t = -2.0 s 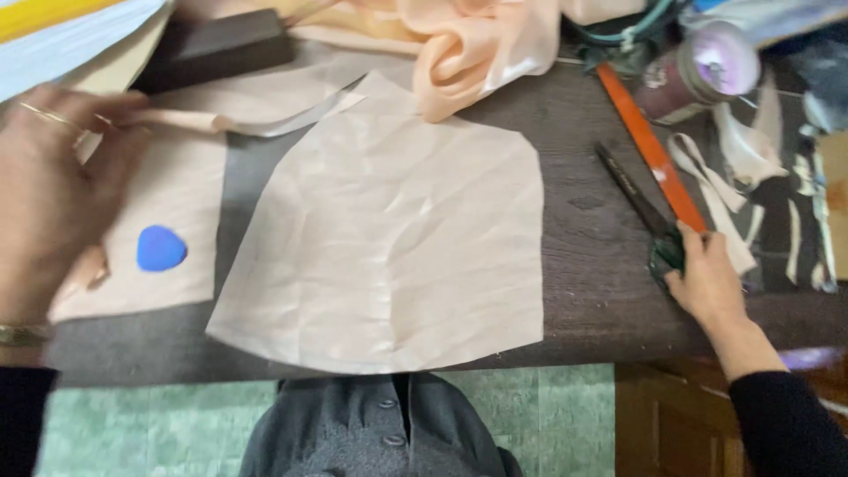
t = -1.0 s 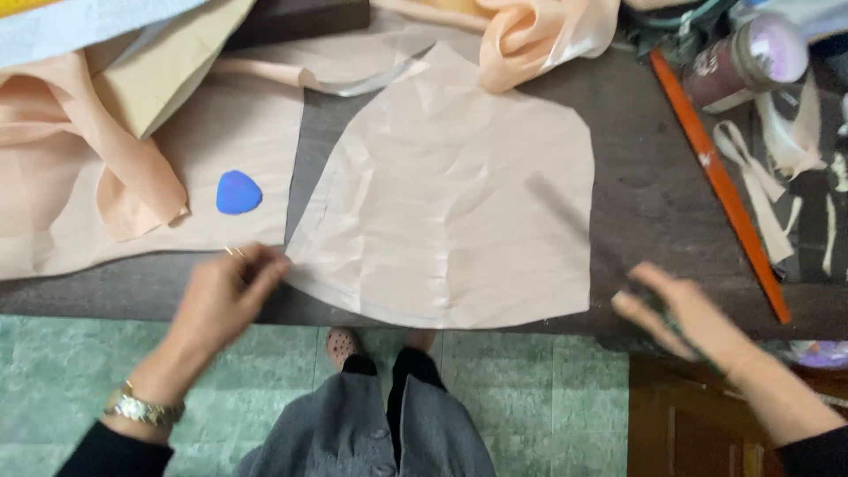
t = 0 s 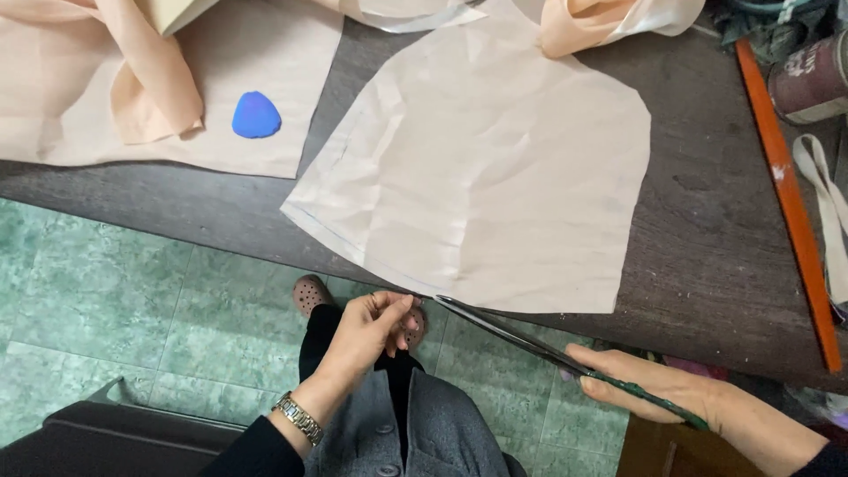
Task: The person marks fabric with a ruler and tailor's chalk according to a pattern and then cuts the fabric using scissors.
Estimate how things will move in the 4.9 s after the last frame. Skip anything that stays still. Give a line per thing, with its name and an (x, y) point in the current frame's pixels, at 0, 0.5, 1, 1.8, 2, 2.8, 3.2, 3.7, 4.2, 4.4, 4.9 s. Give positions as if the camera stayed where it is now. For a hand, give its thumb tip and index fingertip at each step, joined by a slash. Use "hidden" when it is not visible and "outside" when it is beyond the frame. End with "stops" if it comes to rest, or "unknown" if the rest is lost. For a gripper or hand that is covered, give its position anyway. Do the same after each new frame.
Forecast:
large tailor's scissors with green handles: (570, 363) (567, 367) (560, 365) (549, 346) (549, 345) (548, 337) (548, 338) (559, 353) (658, 190) (690, 166) (686, 96)
pale peach fabric panel with chalk lines: (484, 170) (484, 170) (486, 174) (485, 179) (484, 179) (482, 180) (483, 181) stops
left hand: (409, 298)/(417, 306) (405, 292)/(417, 307) (411, 290)/(413, 315) (411, 291)/(406, 322) (410, 291)/(404, 321) (411, 292)/(413, 315) (409, 293)/(417, 311) (390, 302)/(396, 309) (404, 111)/(401, 106) (435, 40)/(434, 38) (495, 11)/outside
right hand: (588, 382)/(563, 347) (587, 387)/(563, 354) (580, 384)/(558, 351) (563, 361)/(543, 332) (558, 361)/(542, 329) (548, 354)/(541, 323) (548, 358)/(538, 332) (563, 372)/(549, 362) (638, 227)/(660, 221) (662, 146)/(681, 143) (649, 117)/(672, 113)

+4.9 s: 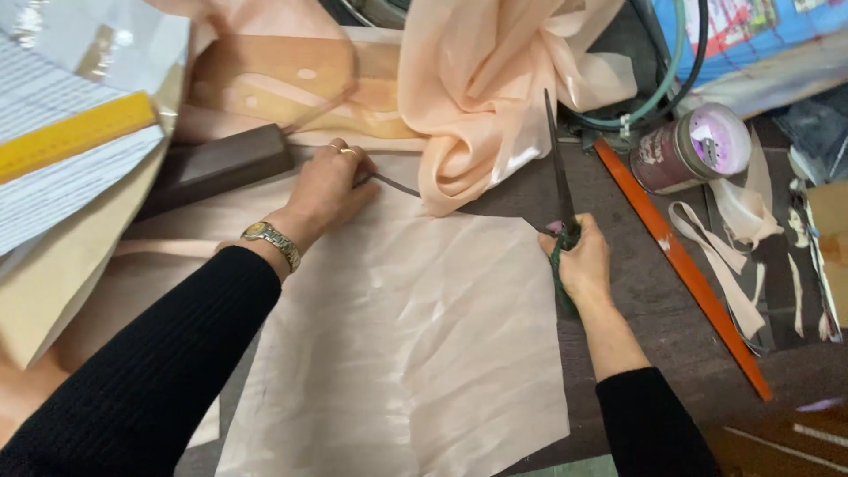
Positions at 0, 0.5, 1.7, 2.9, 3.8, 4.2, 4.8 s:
large tailor's scissors with green handles: (564, 215) (562, 202) (571, 399) outside outside stops
pale peach fabric panel with chalk lines: (411, 338) (408, 330) (426, 301) (426, 301) (429, 307) stops
left hand: (372, 189)/(369, 175) (385, 180)/(376, 172) (338, 329)/(334, 319) outside outside outside outside
right hand: (540, 238)/(559, 229) (543, 228)/(558, 218) (577, 426)/(586, 424) outside outside outside outside

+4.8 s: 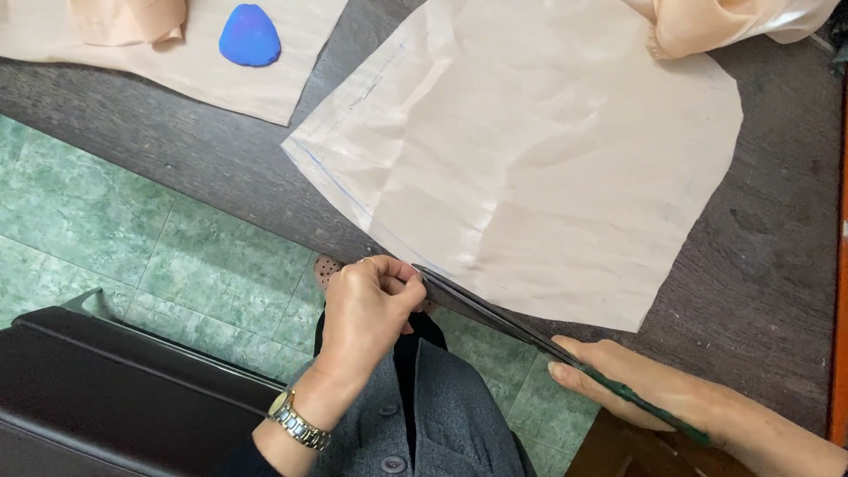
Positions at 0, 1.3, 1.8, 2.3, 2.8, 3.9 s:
large tailor's scissors with green handles: (556, 351) (540, 344) (515, 328) (510, 328) (493, 319) (472, 309)
left hand: (416, 282)/(418, 290) (414, 291)/(421, 292) (412, 294)/(419, 295) (411, 293)/(418, 296) (410, 294)/(416, 298) (365, 238)/(368, 251)
right hand: (549, 371)/(544, 383) (530, 360)/(548, 382) (503, 342)/(475, 340) (501, 342)/(490, 368) (480, 331)/(456, 341) (455, 319)/(435, 324)

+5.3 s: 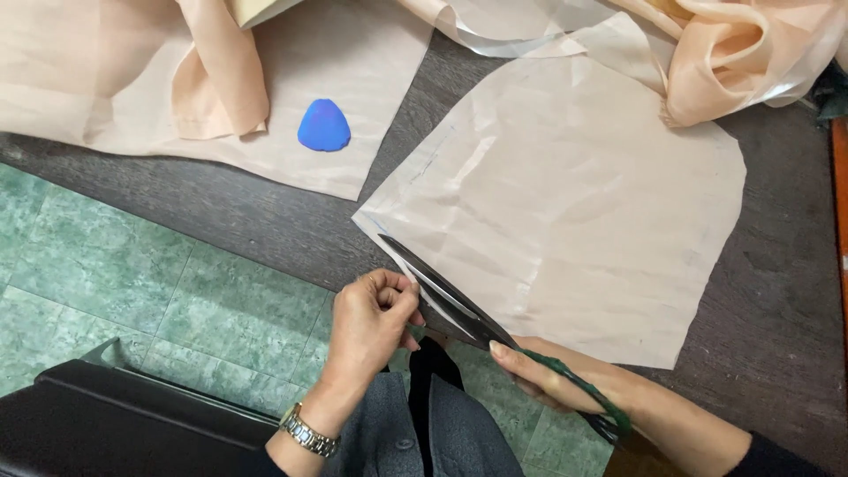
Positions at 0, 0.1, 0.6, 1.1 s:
large tailor's scissors with green handles: (498, 337) (492, 332) (484, 327) (476, 315)
right hand: (489, 346)/(520, 375) (483, 339)/(514, 369) (474, 337)/(501, 361) (463, 325)/(483, 349)

